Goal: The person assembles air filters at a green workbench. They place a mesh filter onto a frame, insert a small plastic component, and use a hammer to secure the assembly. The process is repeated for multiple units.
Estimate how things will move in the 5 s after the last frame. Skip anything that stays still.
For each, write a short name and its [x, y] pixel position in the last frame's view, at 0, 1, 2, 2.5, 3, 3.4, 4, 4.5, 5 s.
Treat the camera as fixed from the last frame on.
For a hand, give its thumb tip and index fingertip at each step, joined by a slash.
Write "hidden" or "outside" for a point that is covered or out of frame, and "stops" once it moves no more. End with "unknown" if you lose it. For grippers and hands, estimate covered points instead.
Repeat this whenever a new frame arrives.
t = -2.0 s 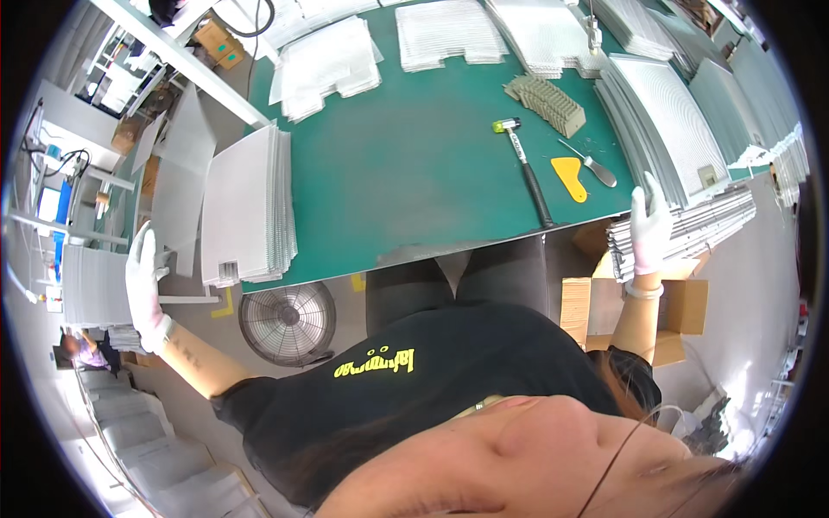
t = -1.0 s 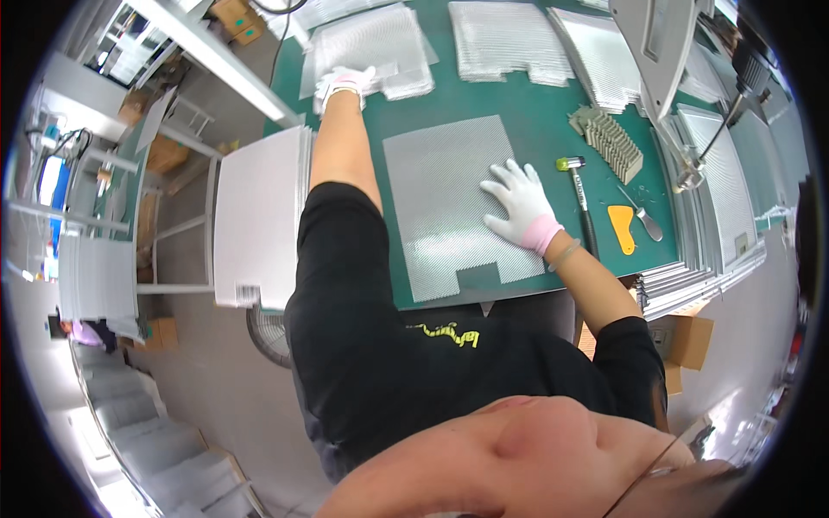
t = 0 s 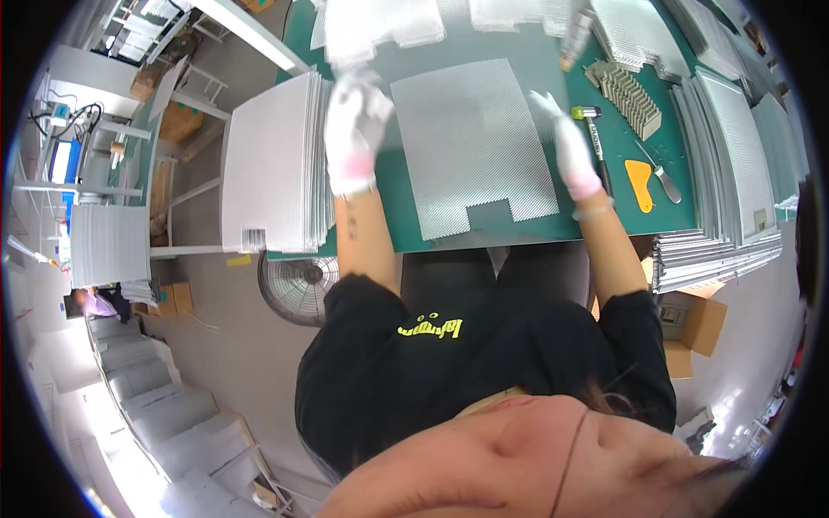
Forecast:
notched metal mesh sheet: [453, 84] [474, 150] [474, 146] [477, 137] [477, 137] [477, 137] hidden hidden hidden
notched metal mesh sheet: [635, 31] [635, 31] [635, 31] [624, 19] outside [462, 102] [469, 135] stops
left hand: [351, 98]/[360, 67] [438, 191]/[404, 159] [434, 192]/[421, 154] [428, 186]/[396, 145] [444, 160]/[432, 119] [419, 157]/[383, 129] [441, 163]/[401, 134] [441, 165]/[403, 137] [439, 163]/[424, 134]
right hand: [549, 117]/[532, 96] [538, 177]/[550, 137] [541, 156]/[545, 142] [566, 20]/[583, 15] outside [561, 188]/[584, 134] [538, 178]/[545, 148] [536, 182]/[544, 150] [501, 84]/[504, 67]

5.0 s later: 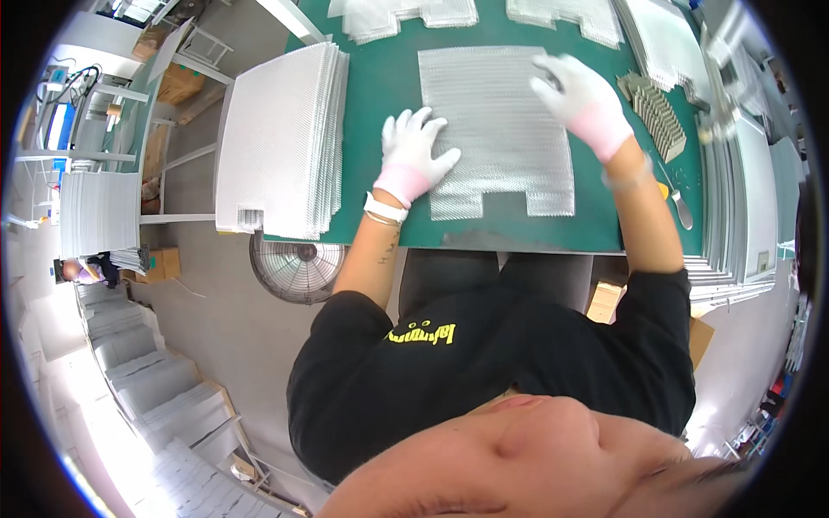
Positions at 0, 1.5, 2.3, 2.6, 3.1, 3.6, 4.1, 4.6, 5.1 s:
notched metal mesh sheet: [399, 10] outside [494, 84] [501, 128] [499, 133] [501, 131] [508, 128] stops
notched metal mesh sheet: [662, 41] [662, 41] [662, 41] [662, 41] [662, 41] [662, 41] [675, 59] [685, 58] [701, 63]
left hand: [455, 154]/[442, 122] [466, 148]/[449, 121] [398, 127]/[405, 108] [457, 172]/[411, 128] [459, 171]/[419, 135] [457, 172]/[418, 135] [456, 167]/[439, 121] [461, 206]/[441, 149] [486, 216]/[479, 165]
right hand: [534, 82]/[538, 64] outside [603, 115]/[600, 80] [566, 182]/[578, 142] [555, 176]/[567, 144] [553, 177]/[564, 148] [644, 59]/[664, 62] [661, 50]/[682, 48] [687, 58]/[709, 55]

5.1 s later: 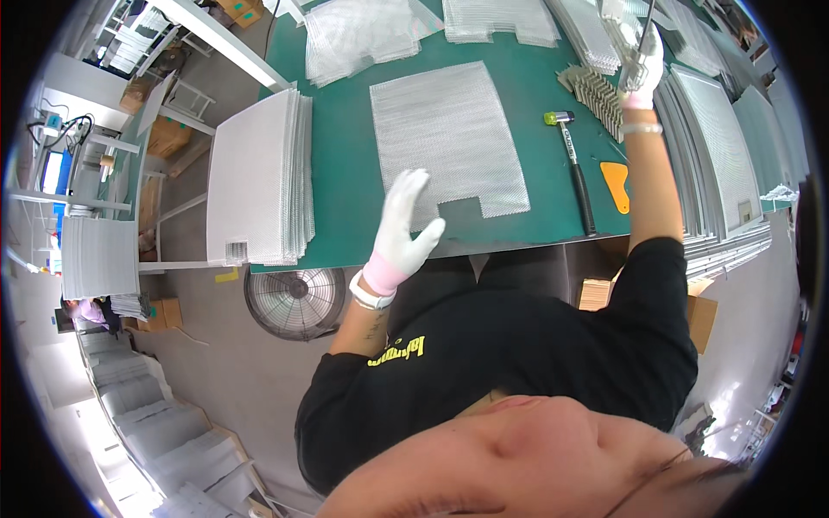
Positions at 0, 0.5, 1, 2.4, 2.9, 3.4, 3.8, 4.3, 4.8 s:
notched metal mesh sheet: [622, 28] [570, 37] [553, 35] [402, 99] [441, 134] [443, 146] [449, 144] [452, 174] [451, 175]
gray plastic latch: hidden hidden hidden hidden hidden hidden hidden [634, 124] [502, 278]
left hand: [440, 224]/[425, 177] [475, 230]/[477, 186] [473, 231]/[476, 188] [426, 174]/[404, 142] [424, 196]/[395, 164] [425, 199]/[399, 169] [421, 195]/[405, 153] [442, 254]/[429, 222] [435, 250]/[450, 254]
right hand: [616, 32]/[640, 22] [581, 76]/[602, 67] [571, 87]/[595, 76] [541, 179]/[570, 131] [514, 176]/[537, 127] [510, 177]/[517, 149] [567, 144]/[563, 132] [638, 129]/[636, 117] [516, 278]/[512, 263]

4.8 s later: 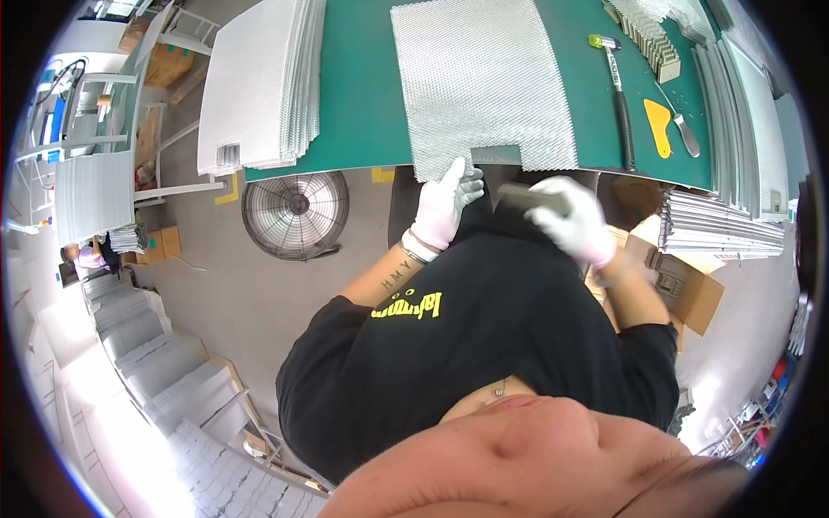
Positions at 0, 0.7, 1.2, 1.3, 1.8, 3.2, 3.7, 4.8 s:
notched metal mesh sheet: [479, 80] [484, 92] [478, 89] [478, 89] [478, 89] [487, 115] [493, 127] [502, 96]
gray plastic latch: [528, 199] [497, 184] [490, 188] [489, 186] [503, 177] [536, 194] [540, 207] [502, 167]
left hand: [454, 161]/[470, 168] [467, 185]/[473, 184] [476, 178]/[490, 189] [473, 177]/[491, 182] [488, 196]/[492, 183] [538, 167]/[543, 121] [537, 186]/[543, 136] [451, 95]/[448, 55]
right hand: [544, 202]/[541, 184] [503, 185]/[494, 179] [527, 169]/[521, 183] [525, 170]/[521, 182] [492, 183]/[477, 194] [538, 186]/[526, 187] [549, 189]/[539, 188] [609, 147]/[629, 133]

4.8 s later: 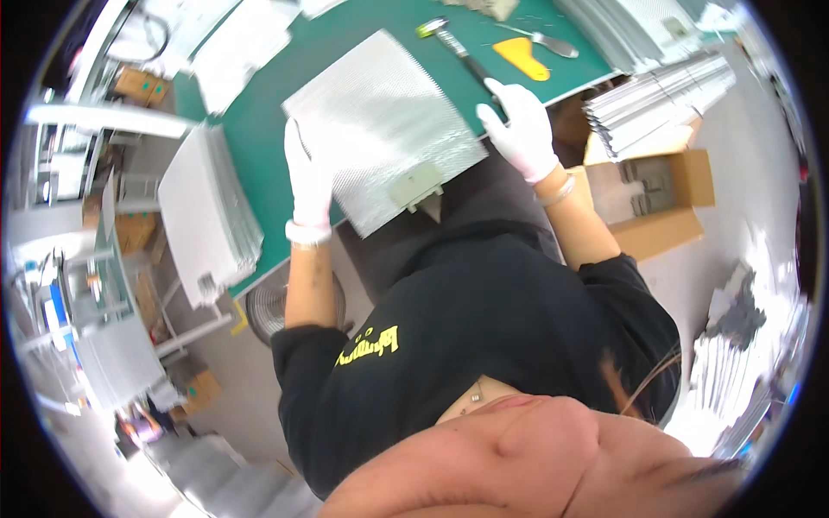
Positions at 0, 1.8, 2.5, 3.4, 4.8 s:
notched metal mesh sheet: [382, 129] [358, 104] [346, 101] [330, 94] [251, 112]
gray plastic latch: [416, 185] [389, 153] [363, 163] [350, 130] [342, 199]
aluminum filter frame: hidden [512, 152] [474, 139] [470, 159] [460, 172]
left hand: [342, 154]/[323, 125] [365, 235]/[382, 213] [406, 129]/[418, 117] [426, 100]/[424, 96] [275, 257]/[259, 232]
right hand: [488, 109]/[498, 83] [490, 9]/[479, 21] [471, 151]/[467, 118] [443, 127]/[431, 103] [418, 133]/[411, 121]

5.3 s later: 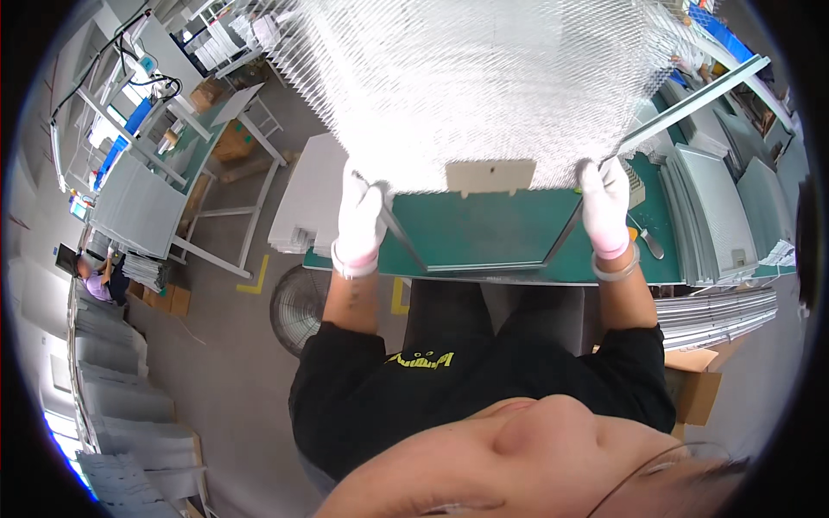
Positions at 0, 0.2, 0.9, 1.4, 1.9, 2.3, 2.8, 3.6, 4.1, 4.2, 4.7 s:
notched metal mesh sheet: [486, 71] [523, 60] [525, 98] [522, 147] [516, 177] [519, 261] [516, 288] [537, 166] [523, 230] [523, 257] [512, 194]
gray plastic latch: [490, 176] [516, 145] [515, 198] [511, 223] [508, 215] [510, 219] [511, 233] [526, 175] [509, 206] [505, 219] [503, 186]
aluminum filter frame: [574, 220] [584, 206] [598, 183] [606, 187] [598, 192] [592, 260] [590, 283] [594, 185] [590, 243] [591, 260] [580, 207]
left hand: [371, 172]/[370, 156] [415, 141]/[409, 124] [460, 199]/[459, 179] [453, 184]/[452, 167] [424, 158]/[424, 141] [462, 285]/[486, 265] [447, 240]/[460, 238] [439, 258]/[445, 212] [456, 290]/[475, 284] [465, 282]/[480, 266] [442, 250]/[449, 239]
right hand: [579, 159]/[578, 161] [595, 150]/[602, 163] [567, 201]/[570, 181] [580, 189]/[581, 188] [615, 159]/[614, 155] [624, 328]/[632, 306] [616, 349]/[617, 330] [612, 196]/[618, 222] [623, 304]/[620, 291] [624, 328]/[619, 309] [623, 256]/[616, 242]

